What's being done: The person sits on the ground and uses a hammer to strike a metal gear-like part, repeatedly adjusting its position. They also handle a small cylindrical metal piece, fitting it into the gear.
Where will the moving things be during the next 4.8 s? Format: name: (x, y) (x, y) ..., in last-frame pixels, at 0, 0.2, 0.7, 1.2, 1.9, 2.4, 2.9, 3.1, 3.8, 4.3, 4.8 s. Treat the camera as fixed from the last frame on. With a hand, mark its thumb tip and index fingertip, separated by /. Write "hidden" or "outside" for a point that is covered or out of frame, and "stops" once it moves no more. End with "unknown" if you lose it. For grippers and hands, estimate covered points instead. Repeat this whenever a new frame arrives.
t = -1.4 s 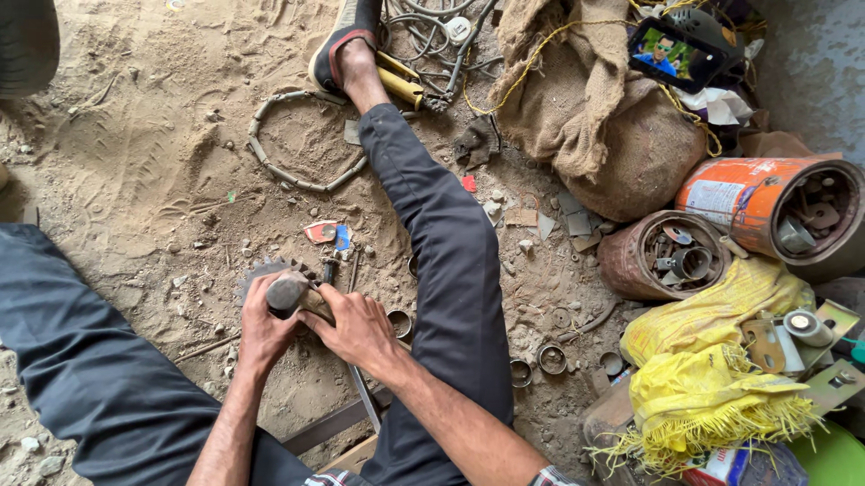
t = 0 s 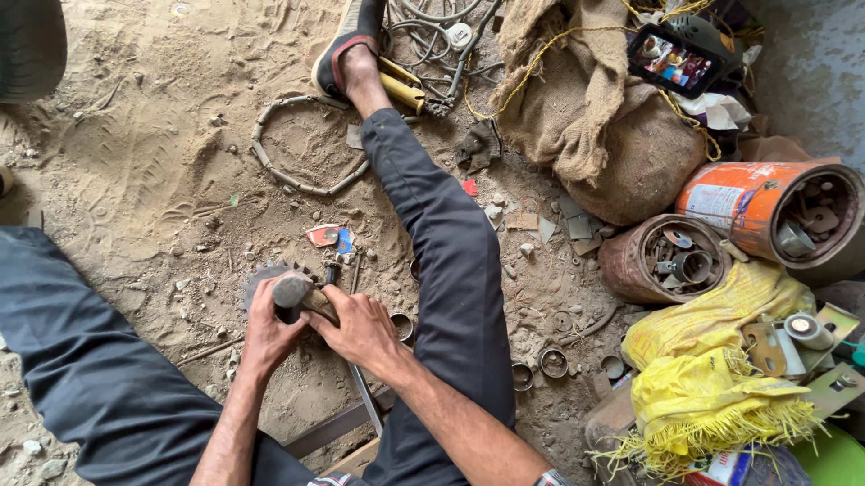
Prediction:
hammer with wooden handle: (299, 293) (297, 294) (297, 292) (296, 290) (293, 297) (292, 303) (292, 300) (287, 301) (316, 276) (305, 287) (312, 285)
small hollow metal cylinder: (286, 311) (285, 310) (285, 309) (286, 309) hidden hidden (278, 310) (275, 312) (252, 297) (239, 304) (239, 294)
left hand: (311, 312)/(296, 277) (310, 310)/(298, 281) (311, 311)/(295, 278) (310, 312)/(292, 277) (309, 308)/(292, 273) (300, 311)/(292, 273) (307, 311)/(282, 277) (304, 315)/(283, 282) (272, 313)/(241, 282) (266, 307)/(202, 287) (260, 305)/(200, 282)
right hand: (302, 316)/(327, 308) (301, 315)/(327, 309) (300, 315)/(324, 307) (302, 313)/(325, 305) (296, 320)/(322, 311) (296, 320)/(316, 309) (291, 322)/(312, 312) (290, 323)/(311, 313) (308, 298)/(327, 303) (304, 310)/(324, 307) (308, 309)/(330, 304)

